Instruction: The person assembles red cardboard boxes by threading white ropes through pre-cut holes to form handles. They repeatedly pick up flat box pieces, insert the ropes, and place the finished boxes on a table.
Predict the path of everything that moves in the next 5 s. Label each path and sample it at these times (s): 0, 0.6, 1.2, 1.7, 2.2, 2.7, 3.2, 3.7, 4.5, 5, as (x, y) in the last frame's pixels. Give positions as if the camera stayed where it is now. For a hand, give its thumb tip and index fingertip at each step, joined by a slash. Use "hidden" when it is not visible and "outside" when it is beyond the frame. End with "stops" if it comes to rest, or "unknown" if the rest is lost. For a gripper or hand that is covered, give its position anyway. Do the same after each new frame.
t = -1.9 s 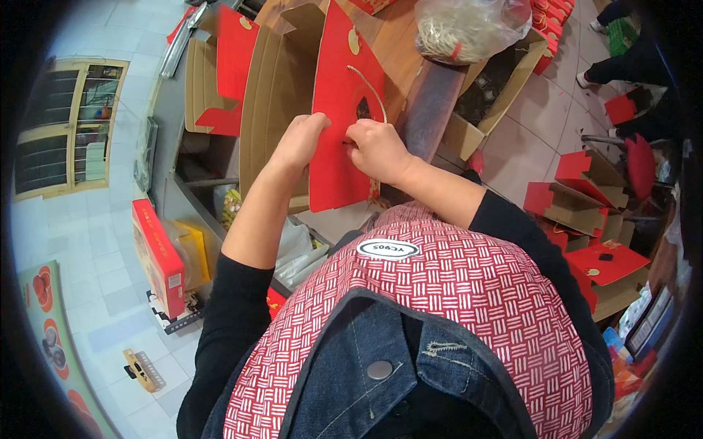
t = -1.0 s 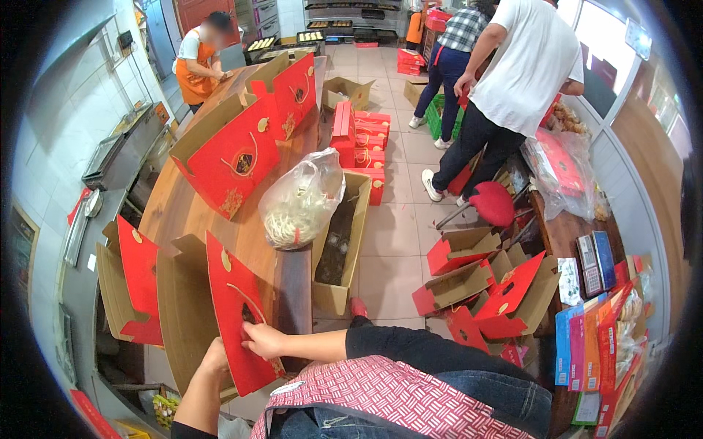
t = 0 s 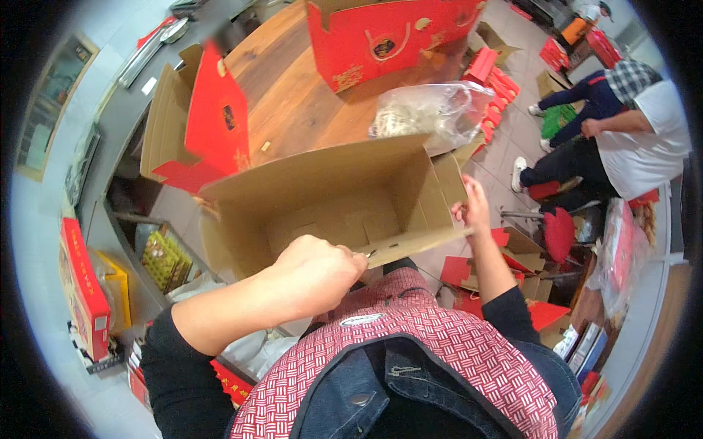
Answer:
red cardboard gift box: (335, 209) (274, 157) (274, 157) (274, 157) (285, 163) (284, 164) (284, 170) (295, 168) (289, 162) (288, 160)
white rope handle: hidden hidden (439, 204) (447, 209) (384, 159) (376, 163) (371, 167) (358, 178) (341, 154) (343, 160)
left hand: (339, 279)/(342, 272) (424, 168)/(427, 160) (441, 148)/(446, 150) (405, 210)/(402, 192) (330, 131)/(334, 135) (325, 131)/(327, 134) (325, 134)/(330, 138) (306, 180)/(311, 166) (318, 179)/(322, 183) (309, 182)/(312, 189)
right hand: (467, 184)/(461, 177) (445, 202)/(416, 219) (497, 229)/(493, 232) (529, 168)/(523, 187) (344, 141)/(343, 142) (339, 139)/(340, 141) (336, 149)/(334, 149) (401, 212)/(399, 216) (344, 192)/(340, 187) (326, 206)/(326, 205)

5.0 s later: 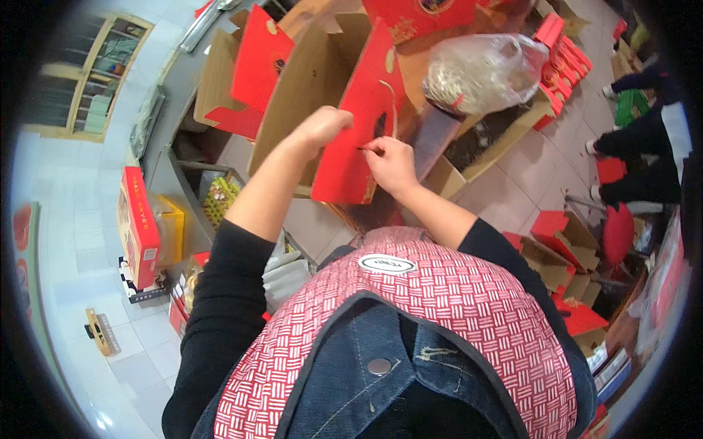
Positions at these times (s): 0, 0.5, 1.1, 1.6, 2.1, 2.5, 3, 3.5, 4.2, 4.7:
red cardboard gift box: (335, 104) (331, 105) (337, 109) (339, 49) (388, 6) stops
red cardboard gift box: (242, 75) (242, 75) (242, 75) (242, 75) (242, 75) (240, 76) (282, 177) (332, 129) stops
white rope handle: (393, 108) (403, 120) (393, 127) (403, 92) (427, 38) stops
white rope handle: hidden hidden hidden hidden hidden hidden outside (349, 164) (454, 250) (460, 309)
white rope handle: hidden hidden hidden hidden hidden hidden outside (337, 175) (382, 253) (367, 265)
left hand: (349, 123)/(352, 131) (376, 139)/(384, 138) (356, 149)/(342, 135) (333, 78)/(336, 66) (270, 58)/(267, 38) (242, 76)/(245, 67) (246, 239)/(246, 222) (353, 187)/(380, 193) (381, 204)/(382, 222) (386, 237)/(389, 245)
right hand: (367, 149)/(368, 148) (377, 150)/(373, 147) (385, 167)/(387, 160) (496, 102)/(491, 96) (487, 71)/(487, 61) (497, 32)/(506, 36) (459, 7)/(462, 17) (365, 196)/(371, 197) (554, 264)/(530, 258) (384, 270)/(392, 268)

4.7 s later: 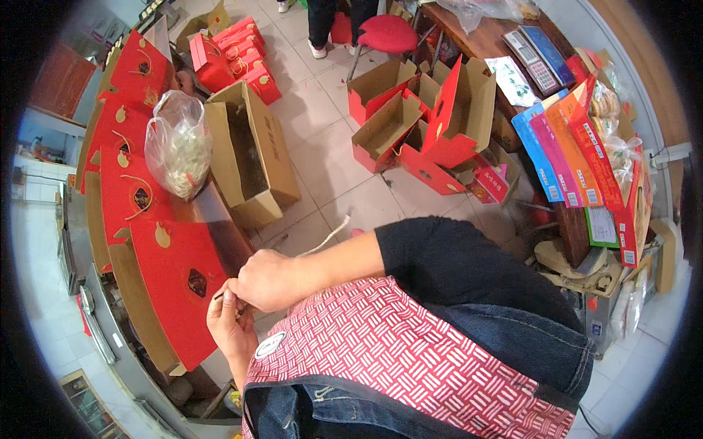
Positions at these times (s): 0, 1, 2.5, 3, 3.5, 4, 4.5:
white rope handle: (327, 237) (217, 231) (243, 226) (218, 196) (189, 244) stops
left hand: (221, 289)/(230, 289) (160, 255)/(172, 256) (176, 292)/(182, 289) (181, 278)/(186, 279) (183, 291)/(197, 285) (185, 289)/(197, 285) (184, 284)/(202, 281)
right hand: (249, 300)/(255, 293) (185, 250)/(186, 253) (286, 209)/(295, 210) (262, 116)/(263, 127) (214, 278)/(214, 278) (214, 284)/(216, 285) (219, 288)/(217, 289)

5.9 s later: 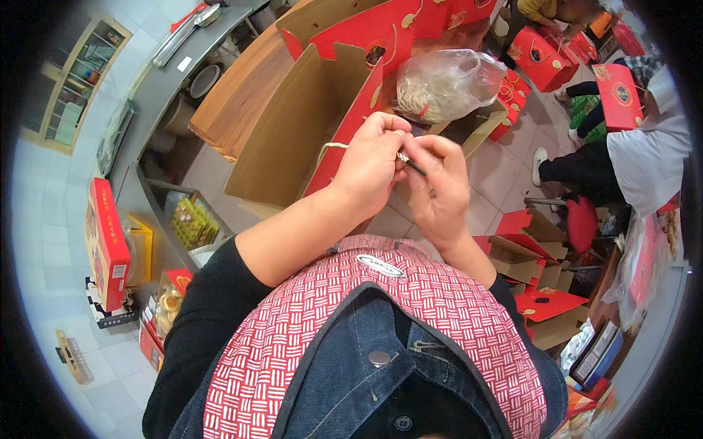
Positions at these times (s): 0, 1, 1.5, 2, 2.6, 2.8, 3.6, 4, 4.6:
red cardboard gift box: (308, 126) (303, 162) (278, 161) (293, 173) (305, 168) (307, 164) (313, 163) (328, 155) (327, 158)
white rope handle: (335, 147) (538, 229) (386, 153) (357, 158) (354, 159) (350, 156) (359, 165) (418, 188) (408, 153)
left hand: (407, 135)/(409, 129) (298, 196)/(315, 190) (275, 118)/(247, 118) (320, 173)/(334, 155) (331, 151)/(334, 154) (335, 153)/(339, 159) (335, 136)/(338, 141) (323, 197)/(321, 188) (332, 202)/(337, 197)
right hand: (409, 165)/(412, 145) (590, 196)/(589, 192) (420, 152)/(414, 152) (358, 162)/(360, 161) (354, 160)/(356, 161) (354, 159)/(356, 158) (376, 182)/(377, 182) (480, 220)/(479, 227) (437, 173)/(433, 166)

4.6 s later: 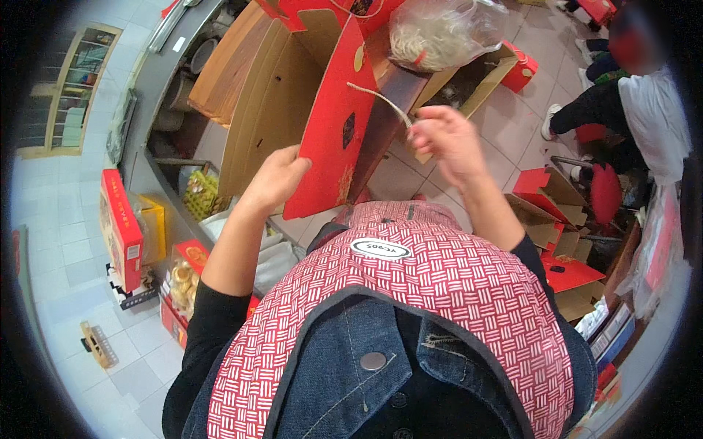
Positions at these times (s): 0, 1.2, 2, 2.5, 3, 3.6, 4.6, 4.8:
red cardboard gift box: (302, 115) (304, 114) (308, 118) (309, 107) (306, 107) hidden outside outside
white rope handle: (387, 101) (367, 107) (368, 110) (362, 122) (334, 166) outside outside outside
left hand: (306, 161)/(315, 155) (320, 148)/(323, 162) (340, 148)/(342, 153) (322, 162)/(314, 141) (208, 160)/(222, 136) unknown
right hand: (422, 121)/(418, 114) (344, 164)/(344, 165) (349, 156)/(348, 144) (353, 174)/(355, 169) (447, 183)/(451, 163) (535, 142)/(537, 129) (553, 187)/(555, 185) (544, 239)/(546, 238)

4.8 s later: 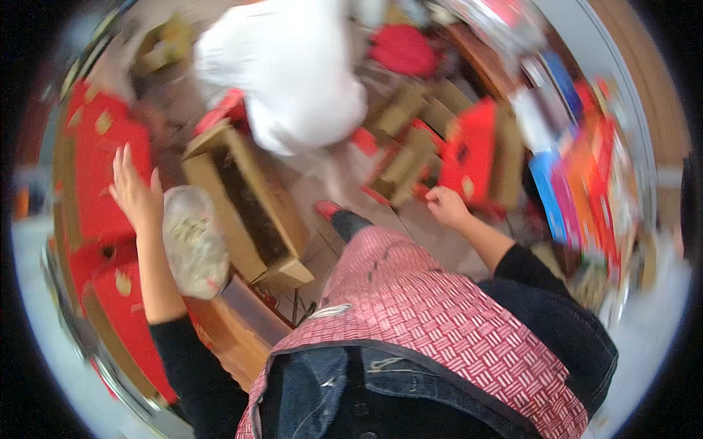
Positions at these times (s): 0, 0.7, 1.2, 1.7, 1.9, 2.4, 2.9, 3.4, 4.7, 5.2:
red cardboard gift box: (481, 154) (467, 135) (335, 293) (265, 402) (249, 398) (250, 407) stops
pair of white ropes: hidden hidden hidden hidden hidden hidden (153, 405) outside (276, 422) (282, 421)
left hand: (149, 169)/(129, 144) (422, 254)/(419, 238) (400, 315)/(368, 303) (303, 416)/(291, 413) (288, 418)/(268, 421) (290, 391)/(275, 387) (211, 417)/(206, 390) (256, 437)/(270, 434) (277, 418)/(278, 417) (286, 411)/(283, 414)
right hand: (431, 202)/(430, 198) (485, 187)/(486, 186) (449, 337)/(438, 330) (273, 235)/(269, 237) (206, 185)/(205, 183) (210, 215)/(206, 208) (180, 384)/(169, 375) (295, 435)/(293, 431) (286, 421)/(281, 417) (292, 423)/(286, 419)

